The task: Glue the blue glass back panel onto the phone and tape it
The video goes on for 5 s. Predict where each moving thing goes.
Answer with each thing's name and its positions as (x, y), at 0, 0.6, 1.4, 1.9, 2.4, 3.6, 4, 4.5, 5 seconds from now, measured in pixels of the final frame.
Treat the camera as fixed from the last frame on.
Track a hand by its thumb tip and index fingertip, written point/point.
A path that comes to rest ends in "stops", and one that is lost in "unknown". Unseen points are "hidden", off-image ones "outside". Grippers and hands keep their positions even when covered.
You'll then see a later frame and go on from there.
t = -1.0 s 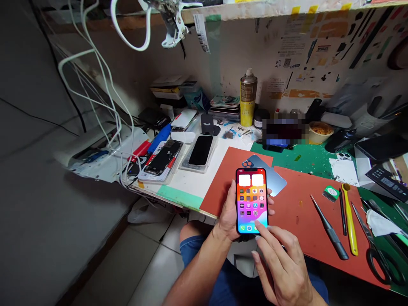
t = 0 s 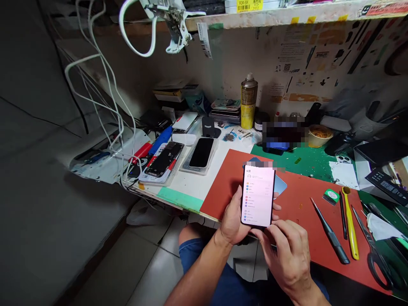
left hand: (240, 183)/(272, 190) (242, 183)/(266, 181) (240, 183)/(265, 180) (242, 185)/(267, 183) (241, 184)/(269, 184) (241, 184)/(268, 183) (240, 184)/(267, 183) (240, 185)/(268, 188) (241, 185)/(265, 186)
right hand: (261, 228)/(266, 226) (261, 240)/(260, 226) (264, 240)/(259, 226) (256, 228)/(259, 213) (270, 237)/(266, 230) (255, 236)/(256, 221) (287, 235)/(281, 230) (277, 222)/(283, 206) (261, 218)/(272, 190)

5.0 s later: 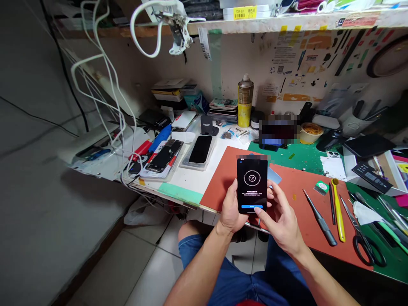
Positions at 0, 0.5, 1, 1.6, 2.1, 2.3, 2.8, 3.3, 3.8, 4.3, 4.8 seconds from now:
smartphone with lit screen: (252, 186) (253, 185) (253, 180) (255, 168) (255, 169) (255, 169) (254, 169) (255, 167) (255, 168) (255, 167) (254, 158)
left hand: (239, 177)/(261, 178) (239, 177)/(261, 177) (238, 170)/(262, 172) (240, 161)/(263, 159) (240, 160)/(261, 159) (240, 160)/(262, 158) (241, 159)/(263, 157) (241, 159)/(263, 157) (242, 160)/(263, 157) (241, 159)/(262, 158) (239, 149)/(264, 150)
right hand: (257, 207)/(267, 181) (264, 207)/(268, 182) stops

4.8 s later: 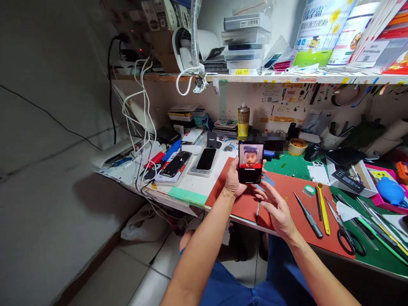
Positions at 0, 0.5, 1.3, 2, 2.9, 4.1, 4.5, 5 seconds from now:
smartphone with lit screen: (251, 162) (251, 161) (256, 163) (262, 167) (257, 165) stops
left hand: (239, 155)/(258, 157) (239, 154)/(260, 157) (243, 155)/(263, 158) (261, 174)/(269, 169) (244, 157)/(256, 153) (245, 156)/(261, 156) (246, 155)/(257, 152) (246, 155)/(260, 152)
right hand: (261, 201)/(261, 182) (261, 201)/(261, 183) (267, 154)/(270, 140) (269, 144)/(269, 143) (267, 172)/(263, 159) (254, 175)/(261, 155) (254, 175)/(263, 154) (255, 171)/(262, 154)

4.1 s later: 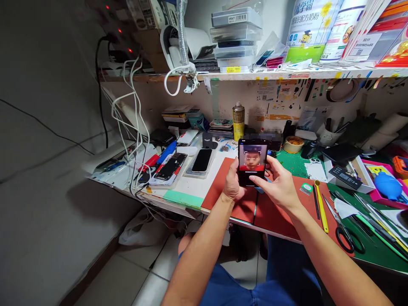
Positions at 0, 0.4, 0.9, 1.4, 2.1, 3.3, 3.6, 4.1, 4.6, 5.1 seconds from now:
left hand: (239, 156)/(256, 156) (240, 156)/(252, 151) (240, 155)/(255, 151) (239, 157)/(249, 151) (239, 155)/(250, 150) (239, 154)/(251, 151) (240, 154)/(251, 151) (238, 154)/(249, 151) (240, 154)/(253, 152) (240, 156)/(254, 155)

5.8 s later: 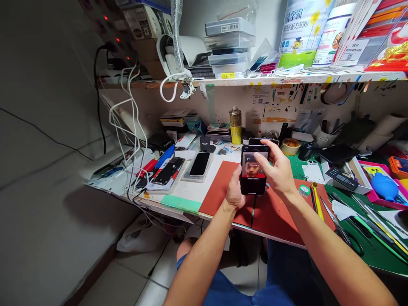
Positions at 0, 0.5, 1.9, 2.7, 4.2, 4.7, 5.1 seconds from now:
smartphone with lit screen: (254, 170) (253, 170) (246, 167) (241, 161) (237, 158) stops
right hand: (254, 153)/(258, 141) (248, 150)/(256, 145) (263, 186)/(264, 174) (255, 281)/(256, 274) stops

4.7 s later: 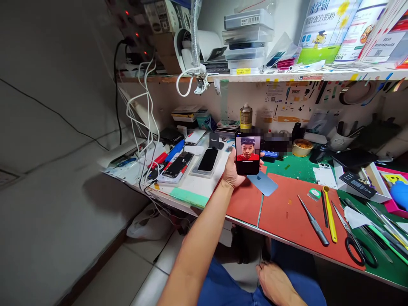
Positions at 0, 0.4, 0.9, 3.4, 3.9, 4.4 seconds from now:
smartphone with lit screen: (248, 155) (249, 155) (248, 154) (250, 158) (256, 171) (263, 185)
right hand: (256, 282)/(256, 273) (256, 282)/(256, 272) (254, 282)/(254, 270) (253, 258)/(241, 251) (252, 192)/(249, 177) (261, 200)/(258, 187)

